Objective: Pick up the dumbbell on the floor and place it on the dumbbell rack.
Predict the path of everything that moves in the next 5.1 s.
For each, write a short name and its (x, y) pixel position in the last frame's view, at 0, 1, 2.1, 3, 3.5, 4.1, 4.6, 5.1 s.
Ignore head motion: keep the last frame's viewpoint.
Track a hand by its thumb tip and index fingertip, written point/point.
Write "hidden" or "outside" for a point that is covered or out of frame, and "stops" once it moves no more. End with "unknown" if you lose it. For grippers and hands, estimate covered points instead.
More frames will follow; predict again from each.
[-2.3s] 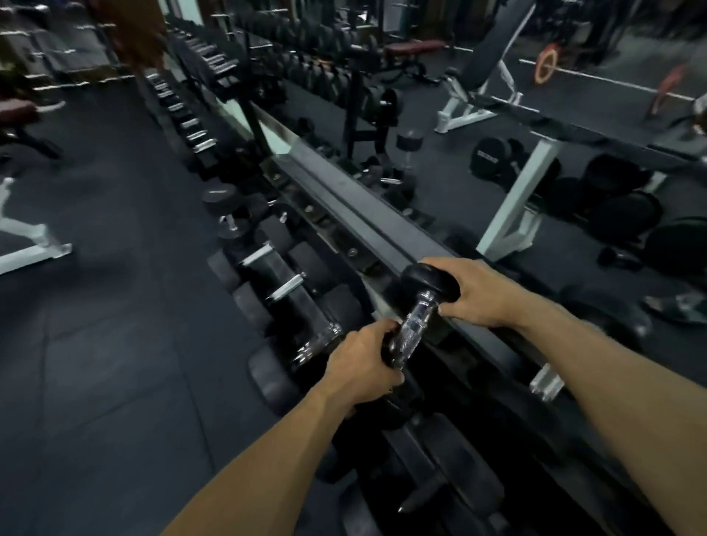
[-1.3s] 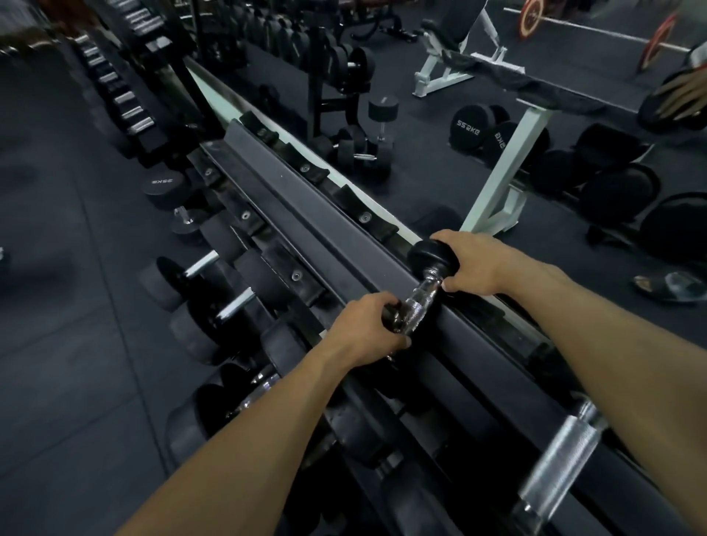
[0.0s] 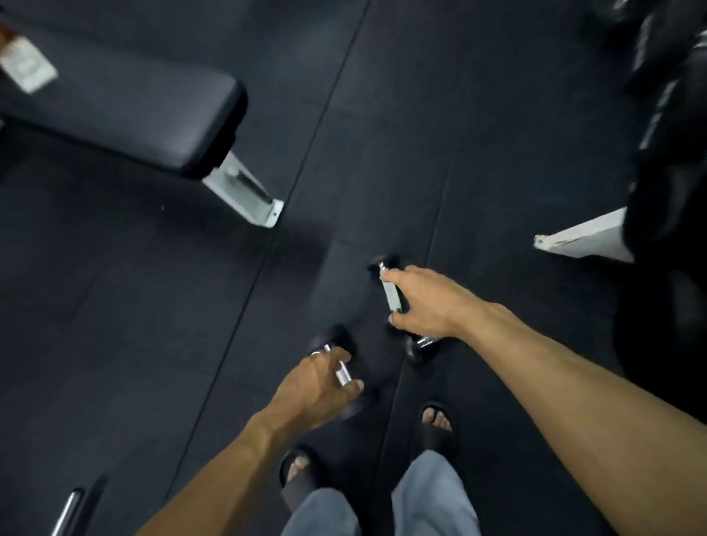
black dumbbell with straight chrome handle: (342, 372) (336, 368) (600, 98) outside outside outside outside outside
left hand: (361, 379)/(350, 358) (358, 388)/(340, 363) (549, 198)/(562, 106) outside outside outside outside outside/(691, 92)
right hand: (390, 315)/(381, 270) (332, 345)/(317, 337) (659, 34)/(633, 0) unknown

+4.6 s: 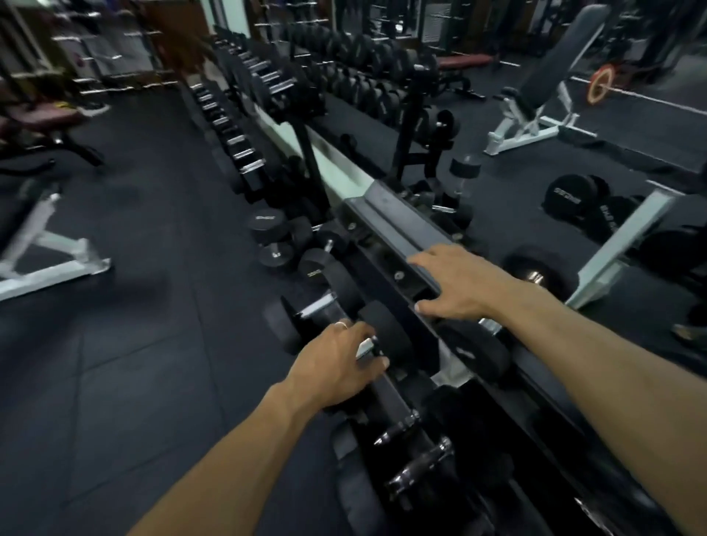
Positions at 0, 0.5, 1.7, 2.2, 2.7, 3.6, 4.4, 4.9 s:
small black dumbbell with contoured chrome handle: outside outside outside outside outside (174, 434) (425, 229) (434, 229)
left hand: (388, 356)/(376, 329) outside outside outside outside (181, 485)/(180, 468) (416, 266)/(418, 255) (421, 260)/(425, 250)
right hand: (413, 307)/(406, 256) outside/(262, 483) outside outside outside (234, 381)/(220, 345) (446, 217)/(436, 206) (458, 222)/(450, 207)

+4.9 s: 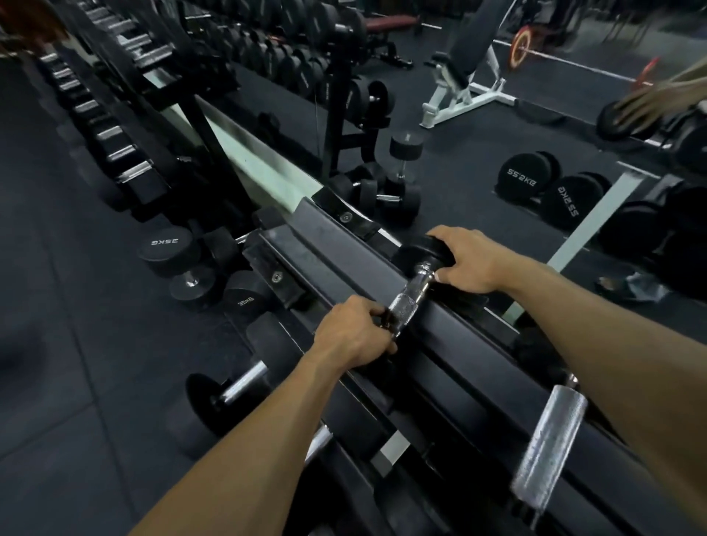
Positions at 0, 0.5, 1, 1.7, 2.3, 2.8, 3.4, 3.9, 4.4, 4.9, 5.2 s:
small black dumbbell with contoured chrome handle: (408, 301) (399, 297) (389, 300) stops
thin-plated black dumbbell with straight chrome handle: outside outside outside outside outside outside outside outside outside (167, 333) (271, 246)
left hand: (393, 349)/(395, 328) (389, 322)/(382, 316) (272, 449)/(255, 388) outside outside outside outside outside outside (177, 393)/(190, 337) (276, 290)/(281, 250)
right hand: (439, 275)/(423, 249) (422, 271)/(417, 224) (295, 358)/(289, 295) outside outside outside outside outside outside (205, 281)/(193, 264) (301, 211)/(292, 202)

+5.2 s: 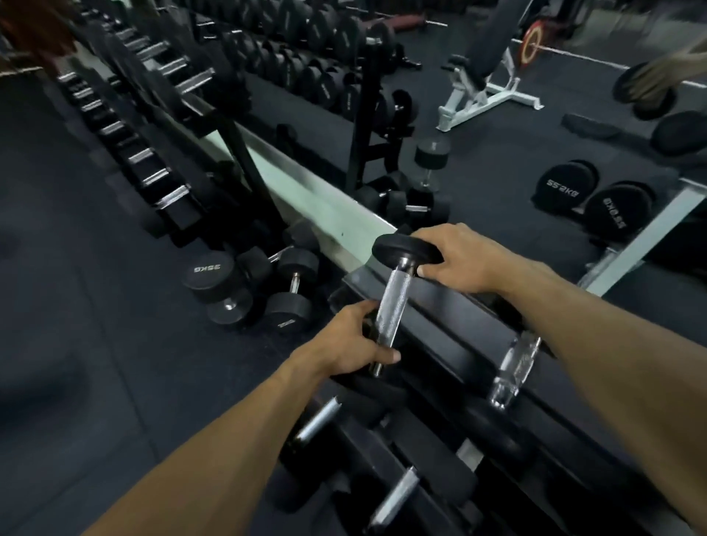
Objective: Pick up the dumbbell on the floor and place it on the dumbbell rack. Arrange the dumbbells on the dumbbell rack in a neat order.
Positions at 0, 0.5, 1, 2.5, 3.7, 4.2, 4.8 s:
thin-plated black dumbbell with straight chrome handle: (391, 309) (405, 272) (392, 274) stops
left hand: (400, 356)/(388, 305) (404, 306)/(405, 283) (391, 300)/(367, 281) (391, 329)/(342, 277) (543, 438)/(458, 370) (545, 444)/(459, 365) (564, 458)/(474, 370)
right hand: (420, 271)/(407, 261) (433, 245)/(425, 237) (423, 241)/(424, 234) (434, 251)/(439, 244) (553, 327)/(550, 303) (561, 337)/(564, 315) (592, 365)/(589, 328)

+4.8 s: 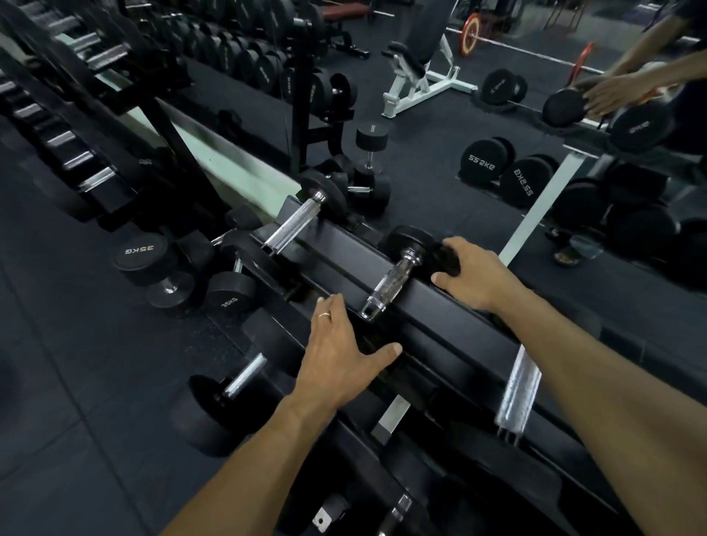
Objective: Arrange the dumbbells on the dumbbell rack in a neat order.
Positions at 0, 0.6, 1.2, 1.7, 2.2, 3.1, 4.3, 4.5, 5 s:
left hand: (400, 343)/(340, 288) (543, 448)/(456, 369) (581, 486)/(461, 397) (569, 479)/(455, 387) (571, 477)/(463, 390) outside outside outside outside
right hand: (433, 275)/(437, 249) (571, 346)/(580, 298) (568, 340)/(562, 306) (575, 343)/(573, 305) (597, 363)/(603, 317) outside outside outside outside

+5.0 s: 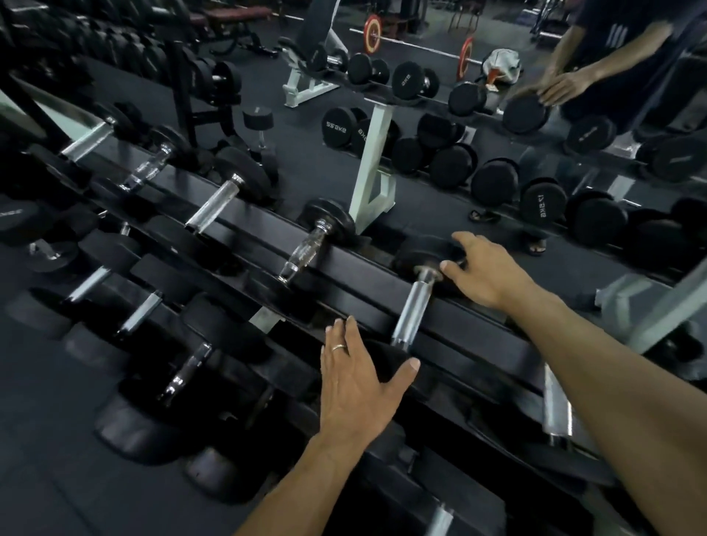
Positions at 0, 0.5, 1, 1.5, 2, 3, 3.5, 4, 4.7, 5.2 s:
small black dumbbell with straight chrome handle: (558, 403) (558, 403) (558, 403) (558, 403) (575, 397) (562, 390) (567, 391) stops
left hand: (415, 355)/(346, 310) (443, 381)/(362, 326) (437, 383)/(361, 320) (509, 375)/(433, 318) (653, 484)/(524, 421) (603, 479)/(516, 408) (609, 480)/(514, 410) outside/(690, 486) outside outside
right hand: (441, 265)/(454, 234) (448, 269)/(453, 243) (449, 270)/(455, 243) (535, 309)/(538, 276) (597, 346)/(590, 306) (600, 342)/(607, 345) (610, 353)/(614, 333) outside outside outside

